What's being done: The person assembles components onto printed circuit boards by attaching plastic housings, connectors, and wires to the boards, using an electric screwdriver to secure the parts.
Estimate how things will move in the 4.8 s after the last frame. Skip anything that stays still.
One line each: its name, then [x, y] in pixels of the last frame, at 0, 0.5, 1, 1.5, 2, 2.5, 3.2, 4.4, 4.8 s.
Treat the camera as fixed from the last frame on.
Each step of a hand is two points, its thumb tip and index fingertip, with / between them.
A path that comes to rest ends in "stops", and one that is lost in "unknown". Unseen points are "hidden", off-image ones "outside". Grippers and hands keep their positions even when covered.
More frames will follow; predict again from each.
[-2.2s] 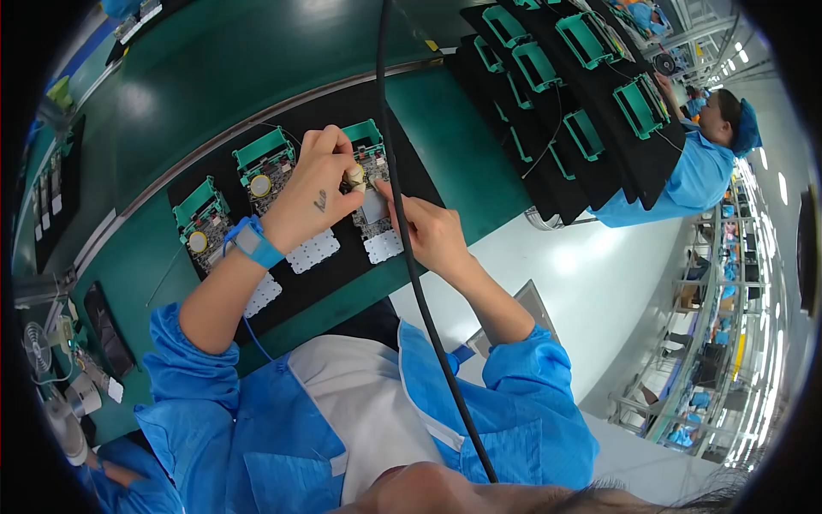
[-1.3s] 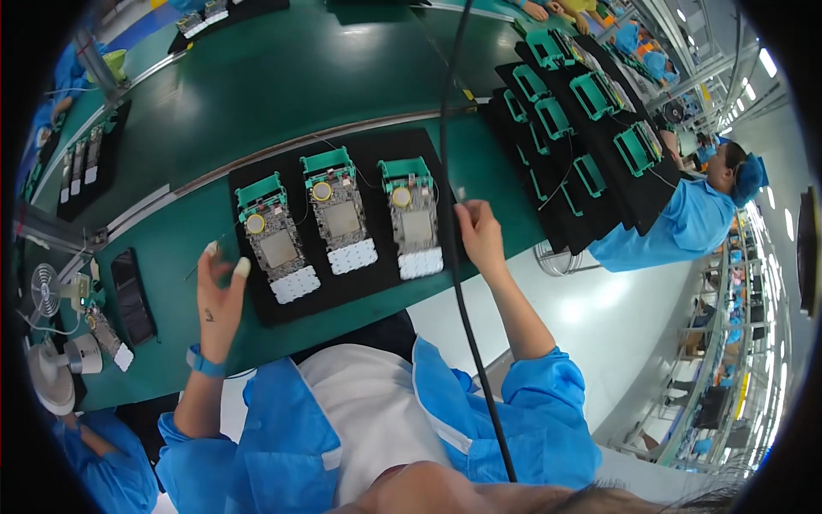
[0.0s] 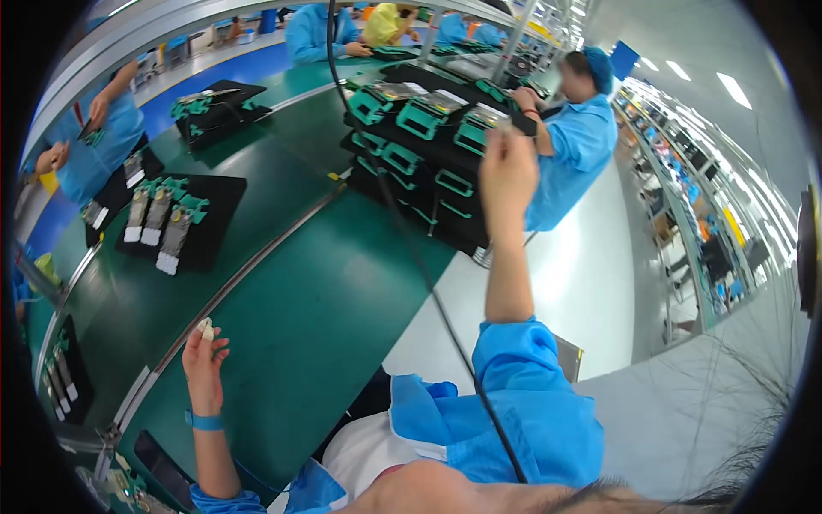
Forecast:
black foam tray: [439, 116] [438, 164] [315, 314] [310, 341] stops
circuit board with green housing: [482, 127] [448, 163] [295, 316] [281, 352] [286, 353] [285, 360] stops
circuit board with green housing: [430, 113] [415, 135] [322, 265] [290, 299] stops
circuit board with green housing: [378, 100] [386, 110] [333, 228] [312, 264] stops
thin metal stick tool with taped tip: hidden [492, 214] [343, 464] [292, 313] [280, 317] [285, 325] [283, 343] [290, 328] [286, 348]
left hand: [207, 332]/[209, 321] [369, 249]/[372, 232] [225, 326]/[225, 296] [250, 367]/[242, 355] [272, 364]/[259, 349] [271, 376]/[264, 366] stops
right hand: [491, 134]/[497, 140] [458, 214]/[460, 227] [358, 460]/[347, 455] [309, 325]/[298, 312] [283, 331]/[288, 344] [289, 338]/[288, 324] [288, 351]/[281, 342] [301, 335]/[294, 323] [311, 362]/[285, 347]

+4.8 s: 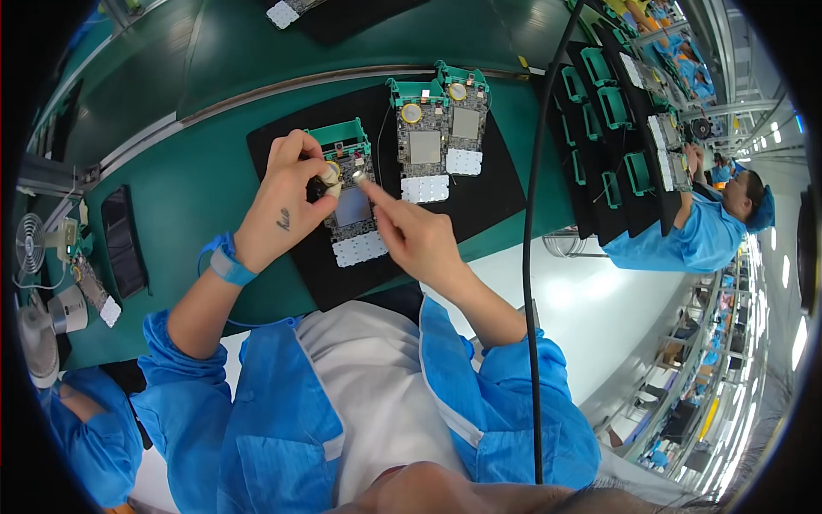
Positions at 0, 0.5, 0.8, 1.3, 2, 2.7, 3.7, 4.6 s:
circuit board with green housing: [351, 195] [344, 195] [342, 185] [305, 174] stops
circuit board with green housing: [421, 139] [421, 139] [418, 140] [427, 151] [422, 167] [404, 185] stops
thin metal stick tool with taped tip: [363, 181] [348, 188] [455, 133] hidden hidden [398, 173] [407, 178] [399, 175]
left hand: [325, 198]/[324, 177] [326, 196]/[323, 179] [357, 217]/[371, 191] [377, 150]/[387, 122] [387, 156]/[398, 133] [375, 184]/[379, 166] [377, 187]/[371, 170] [379, 183]/[374, 164]
right hand: [379, 214]/[366, 180] [372, 224]/[355, 191] [441, 146]/[458, 137] [440, 143]/[427, 153] [433, 167]/[417, 175] [405, 181]/[408, 170] [423, 205]/[411, 180] [419, 205]/[413, 174]

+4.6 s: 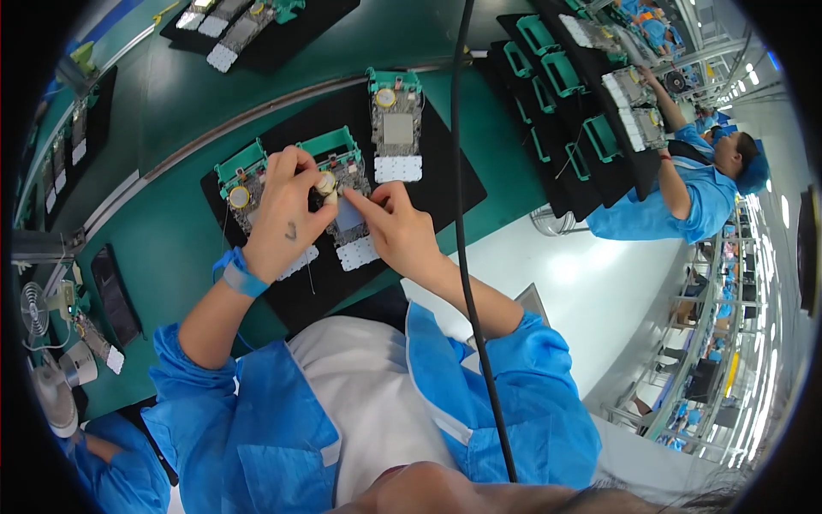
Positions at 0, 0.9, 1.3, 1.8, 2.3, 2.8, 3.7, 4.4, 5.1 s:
black foam tray: [342, 203] [342, 203] [342, 203] [342, 203] [342, 203] [342, 203] [342, 203] [316, 133] [267, 9]
circuit board with green housing: [257, 208] [257, 208] [257, 208] [257, 208] [257, 208] [257, 208] [257, 208] [230, 120] outside
circuit board with green housing: [342, 199] [309, 181] [309, 181] [309, 181] [309, 181] [309, 181] [310, 194] [288, 111] outside
circuit board with green housing: [397, 125] [425, 176] [398, 187] [397, 186] [399, 185] [396, 186] [391, 174] [369, 125] [262, 10]
thin metal stick tool with taped tip: [347, 191] [436, 140] [426, 152] [402, 170] [420, 165] [398, 175] [428, 157] [468, 109] [351, 34]
left hand: [326, 204]/[317, 186] [380, 160]/[389, 144] [375, 175]/[381, 152] [375, 178]/[376, 164] [377, 182]/[373, 165] [377, 183]/[370, 168] [325, 192]/[313, 160] [205, 156]/[210, 134] [229, 160]/[219, 139]
right hand: [373, 217]/[358, 188] [428, 148]/[422, 166] [412, 170]/[424, 155] [400, 178]/[404, 168] [432, 185]/[426, 164] [416, 203]/[407, 174] [436, 183]/[440, 168] [443, 110]/[437, 113] [359, 39]/[359, 44]

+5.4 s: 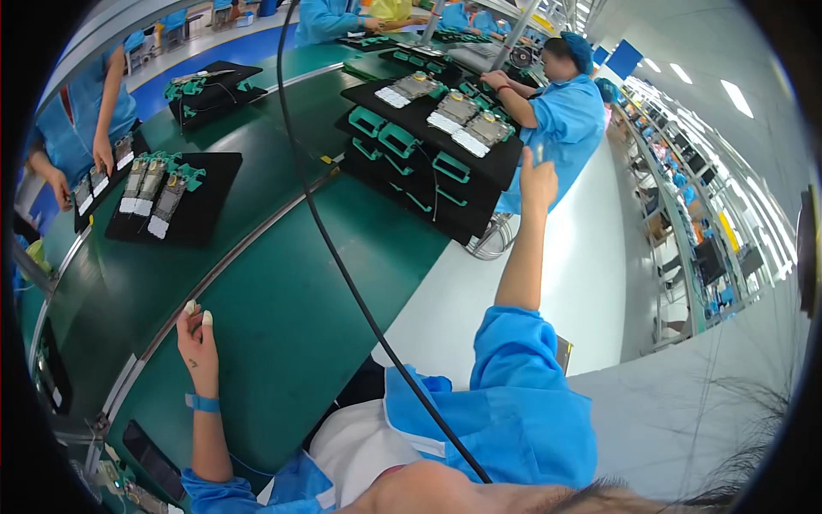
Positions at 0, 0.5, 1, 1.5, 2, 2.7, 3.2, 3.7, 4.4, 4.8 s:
black foam tray: [439, 118] [437, 118] [311, 284] [297, 325] stops
circuit board with green housing: [408, 89] [399, 87] [240, 274] [262, 351] [266, 349] [270, 362] [271, 365] [277, 361] [269, 352] [268, 357]
circuit board with green housing: [457, 111] [447, 99] [298, 254] [282, 299] [294, 288] stops
circuit board with green housing: [485, 131] [483, 114] [351, 246] [329, 270] stops
thin metal stick tool with taped tip: [539, 154] [522, 157] [425, 235] [348, 279] [266, 326] [275, 328] [275, 332] [282, 323] [279, 321] [258, 359]
left hand: [205, 318]/[191, 302] [240, 286]/[232, 269] [209, 320]/[207, 299] [229, 380]/[214, 363] [241, 365]/[239, 351] [264, 382]/[258, 371] [263, 384]/[261, 374] [245, 376]/[240, 365] [249, 367]/[232, 356] [251, 373]/[242, 360]
right hand: [517, 147]/[530, 167] [506, 150]/[505, 143] [397, 247]/[397, 231] [297, 326]/[280, 315] [273, 334]/[271, 327] [271, 342]/[265, 350] [271, 344]/[271, 355] [276, 338]/[270, 346] [277, 335]/[271, 318] [277, 362]/[260, 354]

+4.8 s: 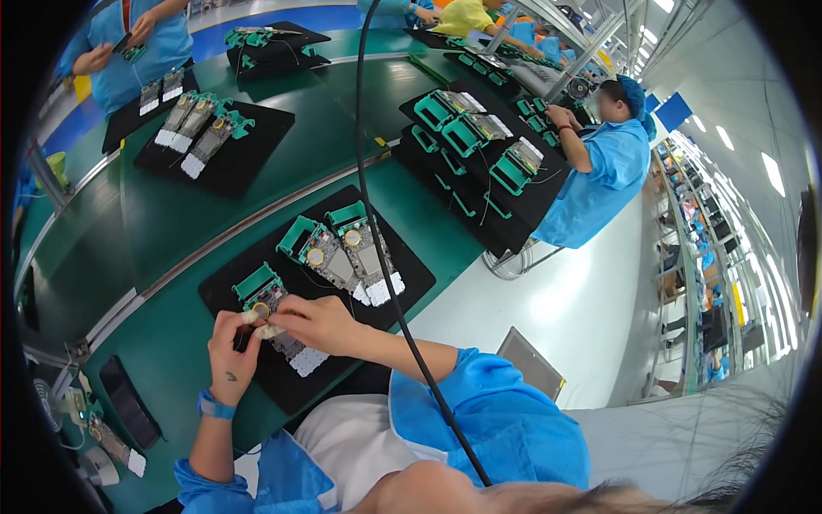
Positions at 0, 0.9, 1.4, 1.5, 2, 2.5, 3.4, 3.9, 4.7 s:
thin metal stick tool with taped tip: [271, 320] [292, 309] [305, 283] [302, 293] [285, 310] [346, 263] hidden hidden [348, 244]
left hand: [259, 333]/[253, 317] [271, 326]/[262, 314] [272, 327]/[263, 316] [272, 328]/[262, 316] [271, 328]/[261, 317] [265, 332]/[269, 313] outside unknown
right hand: [289, 328]/[275, 316] [288, 314]/[285, 303] [313, 296]/[302, 278] [315, 305]/[300, 286] [315, 329]/[285, 309] [358, 279]/[348, 258] [347, 254]/[347, 241] [344, 256]/[345, 245] [342, 256]/[347, 264]

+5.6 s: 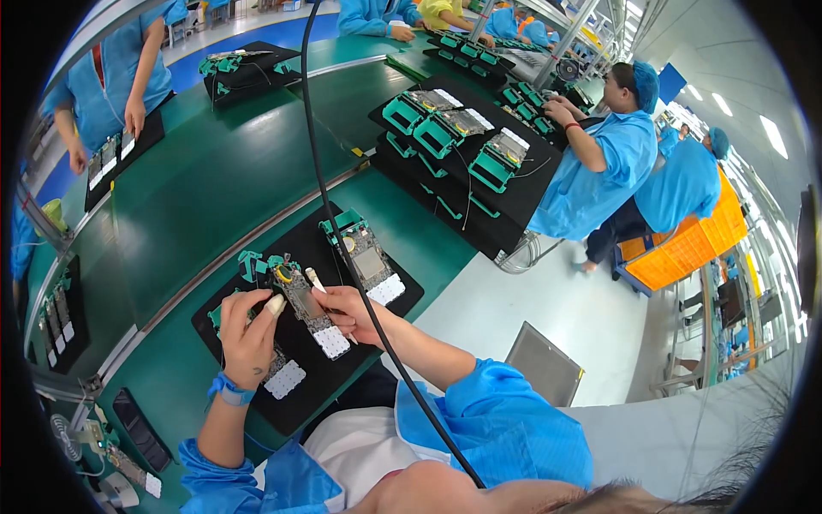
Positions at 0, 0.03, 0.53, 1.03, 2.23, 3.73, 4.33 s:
circuit board with green housing: [363, 257] [363, 257] [363, 257] [363, 257] [363, 257] [358, 267] [359, 283]
thin metal stick tool with taped tip: [316, 281] [316, 282] [328, 282] [307, 303] [314, 291] [364, 248] [377, 246]
left hand: [275, 314]/[275, 302] [275, 314]/[275, 302] [281, 315]/[271, 291] [281, 315]/[277, 296] [290, 319]/[279, 309] [337, 273]/[339, 252] [319, 288]/[320, 273]
right hand: [314, 288]/[311, 304] [314, 289]/[311, 305] [318, 310]/[319, 287] [310, 306]/[302, 298] [328, 298]/[317, 280] [361, 254]/[361, 269] [366, 254]/[357, 263]

